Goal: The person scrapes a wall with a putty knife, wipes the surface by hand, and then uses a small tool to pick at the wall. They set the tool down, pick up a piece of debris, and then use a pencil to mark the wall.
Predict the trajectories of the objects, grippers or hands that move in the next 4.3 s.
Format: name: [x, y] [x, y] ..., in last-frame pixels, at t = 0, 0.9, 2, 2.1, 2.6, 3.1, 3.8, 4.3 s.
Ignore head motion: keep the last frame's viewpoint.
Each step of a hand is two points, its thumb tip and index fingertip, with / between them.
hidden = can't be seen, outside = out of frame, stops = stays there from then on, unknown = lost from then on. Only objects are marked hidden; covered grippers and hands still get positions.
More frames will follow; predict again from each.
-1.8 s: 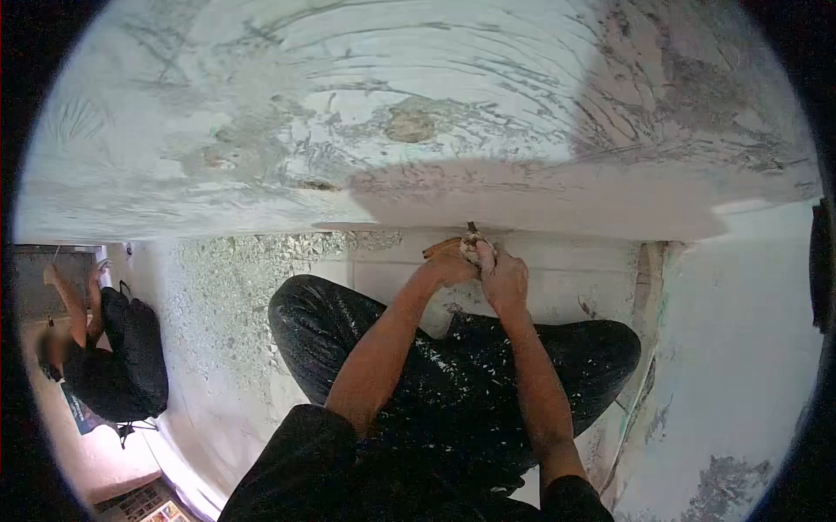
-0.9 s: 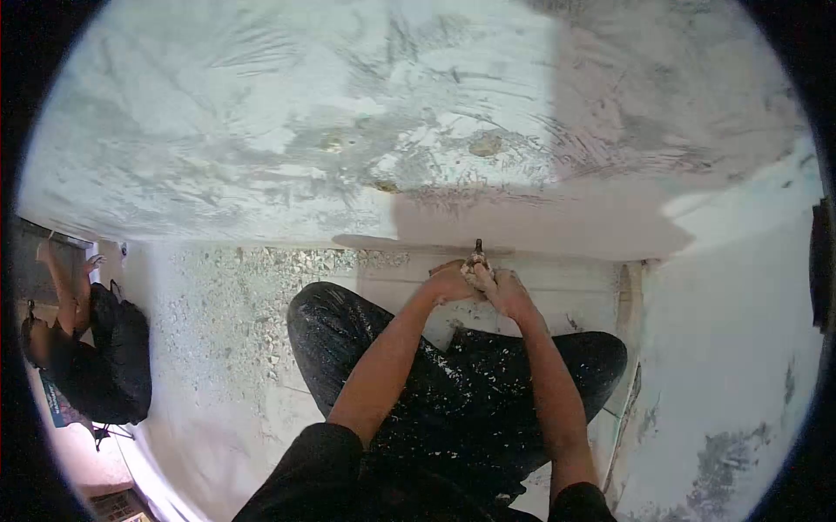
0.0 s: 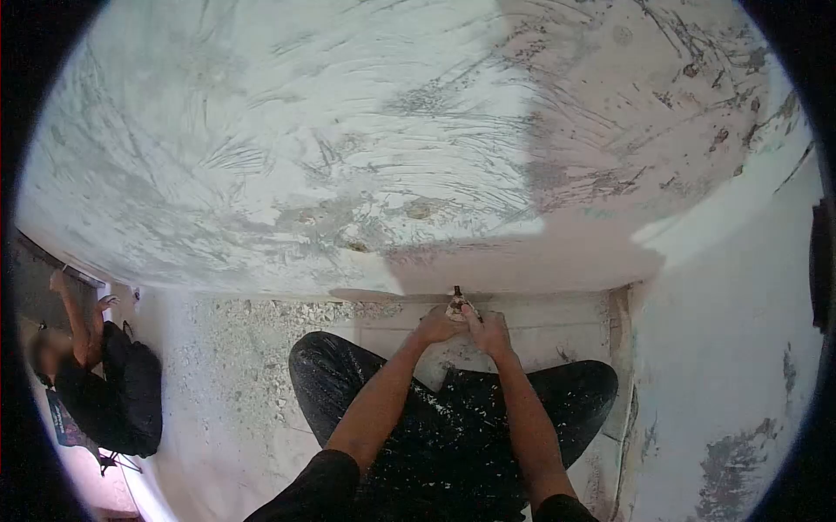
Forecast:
paint-caked metal putty knife blade: [457, 307] [449, 307] [458, 308] [462, 308] [461, 307] [452, 323] [455, 319] [460, 318]
left hand: [471, 325]/[463, 308] [446, 330]/[438, 315] [466, 331]/[460, 315] [474, 330]/[466, 319] [471, 331]/[468, 318] [452, 345]/[445, 320] [464, 340]/[456, 331] [468, 342]/[465, 327]
right hand: [466, 306]/[475, 316] [451, 308]/[459, 332] [461, 306]/[469, 321] [467, 301]/[478, 319] [465, 302]/[481, 316] [457, 323]/[461, 341] [460, 319]/[466, 331] [464, 318]/[473, 331]

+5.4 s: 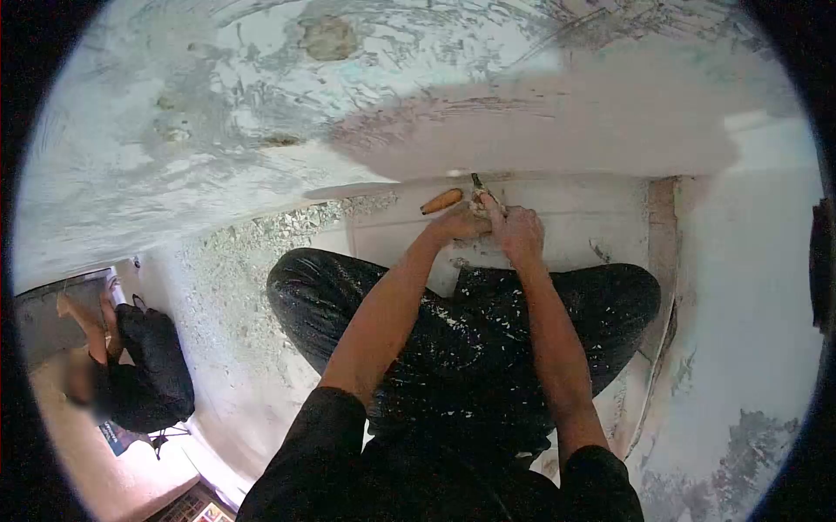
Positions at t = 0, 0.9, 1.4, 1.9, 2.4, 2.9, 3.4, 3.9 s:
paint-caked metal putty knife blade: [482, 202] [468, 202] [468, 201] [469, 199] [471, 199] [472, 206] [354, 290] [366, 298]
left hand: [496, 226]/[489, 215] [479, 224]/[472, 194] [478, 223]/[462, 188] [482, 226]/[468, 200] [481, 226]/[474, 203] [473, 238]/[469, 200] [400, 309]/[390, 286] [405, 308]/[394, 291]
right hand: [491, 206]/[508, 200] [474, 201]/[496, 216] [468, 212]/[486, 212] [473, 198]/[496, 218] [494, 207]/[488, 179] [478, 231]/[495, 220] [703, 474]/[734, 446] [656, 396]/[686, 381]

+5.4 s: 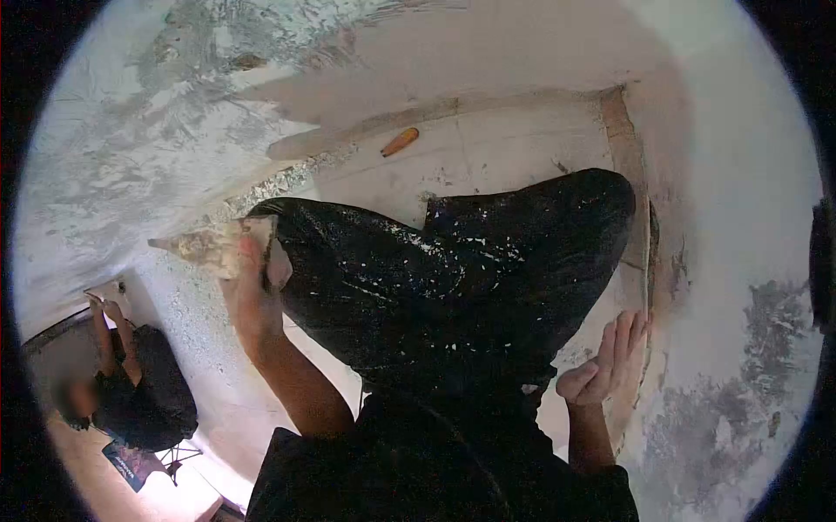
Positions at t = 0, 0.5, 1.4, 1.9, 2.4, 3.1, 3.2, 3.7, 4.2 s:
paint-caked metal putty knife blade: [219, 247] [183, 288] [199, 281] [228, 269] [217, 276] [261, 243] [264, 248] [268, 251] [292, 233]
left hand: [246, 230]/[259, 231] [193, 268]/[213, 280] [205, 272]/[229, 279] [247, 264]/[252, 247] [235, 265]/[251, 256] [295, 237]/[289, 236] [297, 237]/[293, 237] [300, 246]/[297, 243] [330, 230]/[325, 230]
right hand: [566, 343]/[578, 313] [491, 297]/[490, 269] [440, 276]/[443, 223] [426, 285]/[424, 236] [487, 222]/[491, 183] [463, 206]/[466, 190] [431, 197]/[433, 184] [437, 170]/[441, 172] [471, 156]/[460, 156]

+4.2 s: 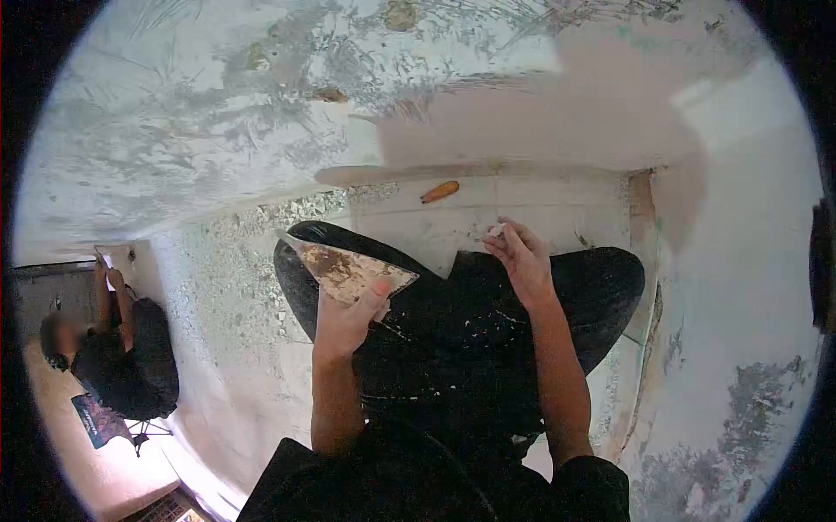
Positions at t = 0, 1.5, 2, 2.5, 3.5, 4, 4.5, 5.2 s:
paint-caked metal putty knife blade: [345, 270] [468, 211] [467, 210] [469, 198] [467, 190] [463, 193] [465, 181] [468, 178]
small white piece of debris: [496, 230] [550, 212] [551, 216] hidden hidden hidden hidden hidden
left hand: [383, 277]/[375, 274] [477, 232]/[457, 226] [477, 231]/[458, 221] [481, 216]/[469, 205] [479, 217]/[466, 201] [461, 222]/[458, 206] [475, 205]/[462, 197] [471, 205]/[461, 204]
right hand: [511, 225]/[500, 221] [543, 200]/[544, 197] [538, 199]/[538, 201] [513, 190]/[503, 189] [467, 184]/[473, 192] [461, 188]/[470, 191] [460, 177]/[466, 186] [465, 176]/[472, 174]

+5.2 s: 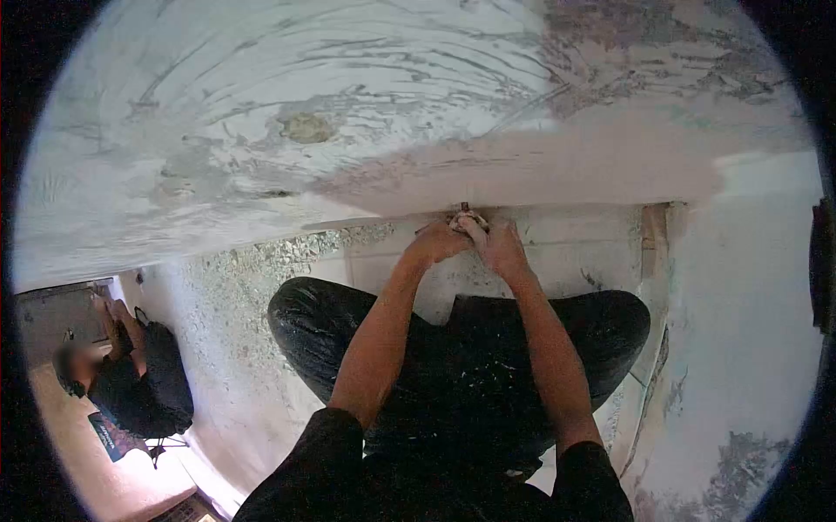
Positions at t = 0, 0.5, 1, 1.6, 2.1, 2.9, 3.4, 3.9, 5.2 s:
paint-caked metal putty knife blade: [466, 221] [467, 232] [468, 230] [467, 231] [468, 236] [468, 260] [447, 239] [470, 283] [421, 221]
left hand: [470, 248]/[460, 243] [476, 261]/[465, 255] [479, 257]/[475, 249] [478, 260]/[467, 253] [475, 264]/[469, 258] [478, 292]/[464, 274] [439, 250]/[454, 253] [450, 260]/[478, 272] [433, 265]/[451, 249]
right hand: [460, 227]/[469, 219] [466, 233]/[480, 239] [464, 229]/[476, 236] [461, 237]/[475, 240] [463, 236]/[474, 243] [473, 266]/[481, 268] [461, 248]/[459, 244] [473, 321]/[483, 293] [451, 251]/[406, 219]

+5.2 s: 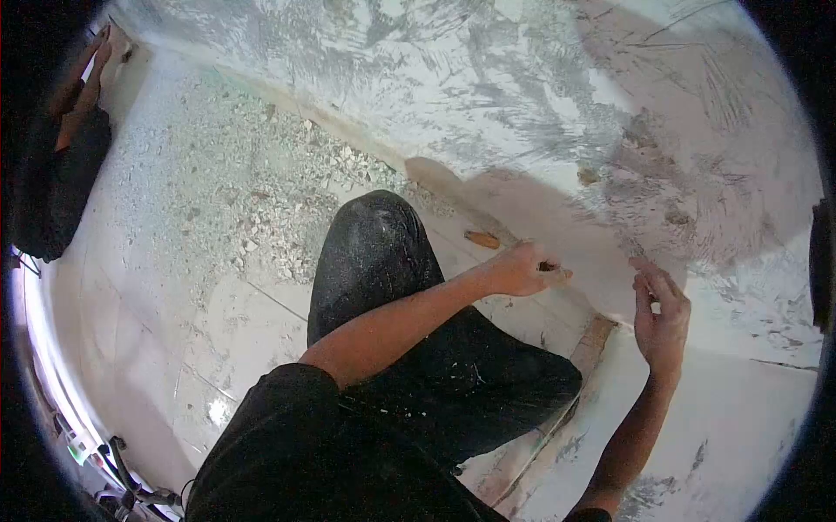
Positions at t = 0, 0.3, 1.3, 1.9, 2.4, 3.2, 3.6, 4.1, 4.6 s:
paint-caked metal putty knife blade: [643, 265] [642, 262] [632, 259] [642, 261] [641, 260] [634, 263] [638, 261] [639, 259] [628, 257]
left hand: [567, 276]/[554, 271] [565, 275]/[552, 273] [567, 275]/[550, 273] [565, 270]/[547, 268] [564, 269]/[542, 275] [565, 266]/[547, 266] [560, 268]/[542, 268] [565, 263]/[556, 249] [565, 259]/[560, 239]
right hand: [644, 283]/[637, 259] [645, 270]/[641, 252] [639, 273]/[636, 256] [647, 271]/[645, 252] [643, 272]/[640, 255] [634, 274]/[631, 254] [642, 272]/[643, 256] [646, 274]/[647, 257] [635, 265]/[633, 248]

